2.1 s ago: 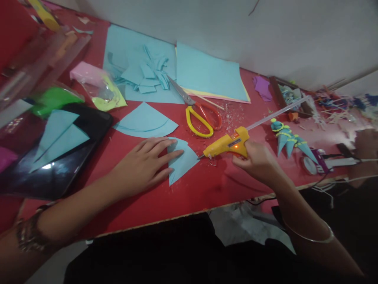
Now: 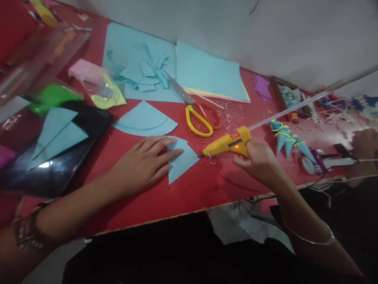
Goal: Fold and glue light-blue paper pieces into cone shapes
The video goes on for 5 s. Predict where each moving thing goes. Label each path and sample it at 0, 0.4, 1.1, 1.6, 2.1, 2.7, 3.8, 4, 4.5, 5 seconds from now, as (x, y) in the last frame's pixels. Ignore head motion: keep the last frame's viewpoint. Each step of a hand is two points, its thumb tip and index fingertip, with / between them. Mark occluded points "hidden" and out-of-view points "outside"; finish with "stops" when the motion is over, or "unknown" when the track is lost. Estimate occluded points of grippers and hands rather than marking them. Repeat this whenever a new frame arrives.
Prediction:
yellow hot glue gun: (230, 143) (231, 144) (213, 153) (204, 158) (236, 137) (256, 126) stops
light-blue folded paper cone: (180, 159) (180, 158) (180, 158) (179, 156) (181, 159) (179, 157) (167, 137) (168, 138) (192, 129) (187, 132)
left hand: (171, 165)/(181, 151) (171, 165)/(181, 152) (170, 165)/(180, 151) (169, 163)/(181, 151) (169, 163)/(180, 151) (172, 154)/(175, 133) (161, 126)/(163, 114) (155, 120)/(164, 120) (176, 144)/(175, 137) (172, 135)/(173, 146)
right hand: (237, 153)/(242, 156) (237, 154)/(242, 157) (223, 162)/(225, 164) (213, 166)/(215, 164) (232, 149)/(241, 148) (249, 137)/(251, 136) (170, 141)/(168, 148) (170, 144)/(171, 150) (181, 130)/(179, 137) (178, 134)/(181, 143)

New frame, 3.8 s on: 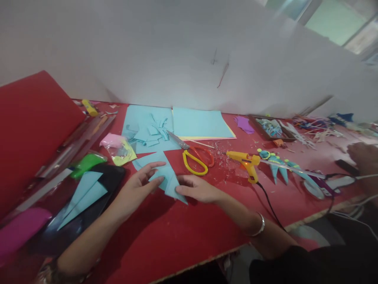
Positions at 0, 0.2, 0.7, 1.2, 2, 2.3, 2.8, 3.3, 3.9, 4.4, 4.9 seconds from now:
light-blue folded paper cone: (171, 183) (172, 183) (190, 173) (186, 176) (185, 175) (186, 175) (184, 176) (184, 177) (184, 177) (184, 180) (187, 180)
left hand: (166, 176)/(167, 164) (161, 171)/(168, 168) (178, 189)/(178, 182) (175, 181)/(176, 190) (164, 175)/(161, 191) (163, 175)/(159, 192) (162, 175)/(157, 178) (160, 174)/(155, 181) (161, 176)/(155, 183) (174, 182)/(168, 189) (177, 187)/(170, 195)
right hand: (173, 188)/(172, 193) (174, 189)/(175, 193) (181, 176)/(181, 181) (179, 180)/(182, 186) (183, 178)/(182, 187) (183, 178)/(182, 188) (182, 179)/(180, 188) (182, 179)/(180, 189) (181, 179)/(181, 188) (179, 183)/(182, 189) (180, 182)/(186, 186)

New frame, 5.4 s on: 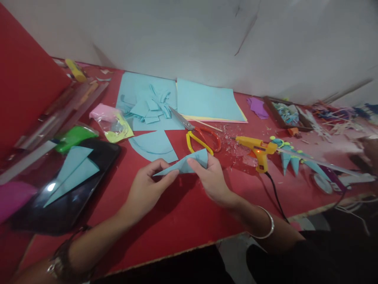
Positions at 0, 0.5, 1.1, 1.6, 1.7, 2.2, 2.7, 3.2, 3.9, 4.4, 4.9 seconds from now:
light-blue folded paper cone: (188, 163) (182, 161) (174, 169) (173, 169) (173, 169) (173, 170) (173, 170) (174, 170) (173, 171) (173, 172) (172, 174)
left hand: (177, 170)/(169, 179) (168, 161)/(160, 172) (157, 155)/(152, 159) (153, 152)/(149, 155) (153, 151)/(149, 155) (148, 151)/(147, 158) (143, 148)/(146, 157) (158, 155)/(151, 164) (147, 149)/(147, 156) (132, 144)/(140, 155) (166, 163)/(163, 169)
right hand: (188, 159)/(195, 167) (189, 157)/(186, 163) (179, 169)/(184, 174) (180, 169)/(184, 174) (180, 169)/(184, 174) (180, 170)/(184, 175) (180, 170)/(184, 175) (179, 170)/(184, 175) (179, 171)/(185, 176) (180, 171)/(185, 176) (178, 174)/(184, 179)

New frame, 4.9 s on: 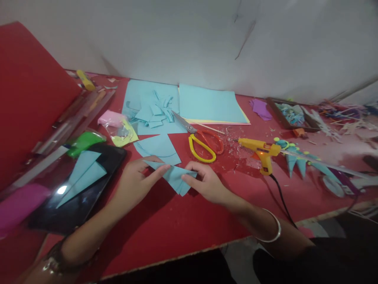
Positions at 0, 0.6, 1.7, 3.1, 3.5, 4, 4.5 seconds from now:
light-blue folded paper cone: (175, 177) (174, 176) (157, 158) (88, 65) (96, 76) (125, 97) (128, 98)
scissors with yellow and red handles: (197, 134) (197, 134) (194, 134) (195, 162) stops
left hand: (169, 166)/(166, 172) (147, 151)/(153, 172) (150, 149)/(155, 166) (88, 66)/(137, 107) (90, 80)/(138, 112) (133, 98)/(159, 128) (136, 99)/(160, 124)
right hand: (181, 177)/(187, 181) (180, 177)/(186, 181) (201, 144)/(200, 138) (178, 175)/(192, 166) (176, 174)/(195, 166) (179, 170)/(195, 166) (181, 168)/(194, 170)

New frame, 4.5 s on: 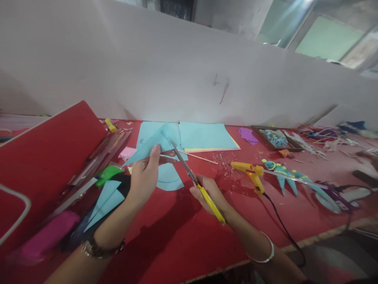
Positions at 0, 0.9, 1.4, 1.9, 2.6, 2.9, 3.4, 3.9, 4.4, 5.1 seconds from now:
light-blue folded paper cone: (154, 144) (156, 146) (158, 152) (163, 152) (156, 132) (154, 129) (160, 171) (183, 186) (185, 187) (183, 190)
scissors with yellow and red handles: (197, 183) (195, 182) (198, 180) (196, 182) (196, 178) (201, 171) (209, 172) stops
left hand: (159, 144)/(171, 157) (162, 148)/(170, 167) (168, 153)/(170, 165) (171, 150)/(169, 163) (166, 134)/(163, 136) (163, 133)/(166, 136) (165, 171)/(158, 193) (172, 197)/(180, 184) (187, 201)/(186, 184) (185, 197)/(184, 196)
right hand: (186, 189)/(197, 191) (185, 190)/(195, 188) (187, 186)/(196, 190) (185, 188)/(197, 193) (188, 184)/(199, 191) (194, 176)/(201, 183) (208, 175)/(214, 175) (176, 199)/(179, 176) (185, 187)/(176, 184) (191, 178)/(180, 184)

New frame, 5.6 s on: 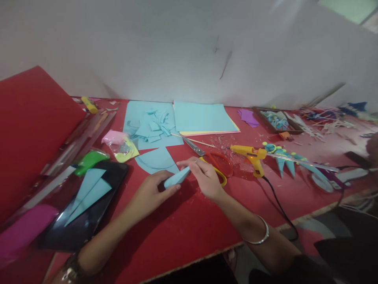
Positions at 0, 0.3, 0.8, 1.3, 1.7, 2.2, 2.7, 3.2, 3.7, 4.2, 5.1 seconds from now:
light-blue folded paper cone: (177, 178) (176, 182) (176, 181) (175, 180) (173, 178) (172, 179) (170, 177) (167, 175) (165, 174) (160, 184) (173, 183)
left hand: (179, 185)/(177, 185) (181, 186)/(181, 180) (181, 184)/(177, 194) (179, 183)/(180, 187) (177, 181)/(179, 184) (177, 182)/(179, 183) (174, 179)/(175, 174) (172, 177)/(173, 171) (168, 175)/(168, 166) (170, 184)/(161, 171) (169, 175)/(170, 167)
right hand: (188, 162)/(174, 167) (185, 166)/(169, 172) (185, 165)/(169, 173) (186, 163)/(170, 172) (187, 163)/(174, 170) (185, 164)/(174, 169) (185, 165)/(179, 166) (185, 167)/(185, 165) (188, 164)/(187, 163) (180, 175)/(176, 174) (179, 174)/(177, 181)

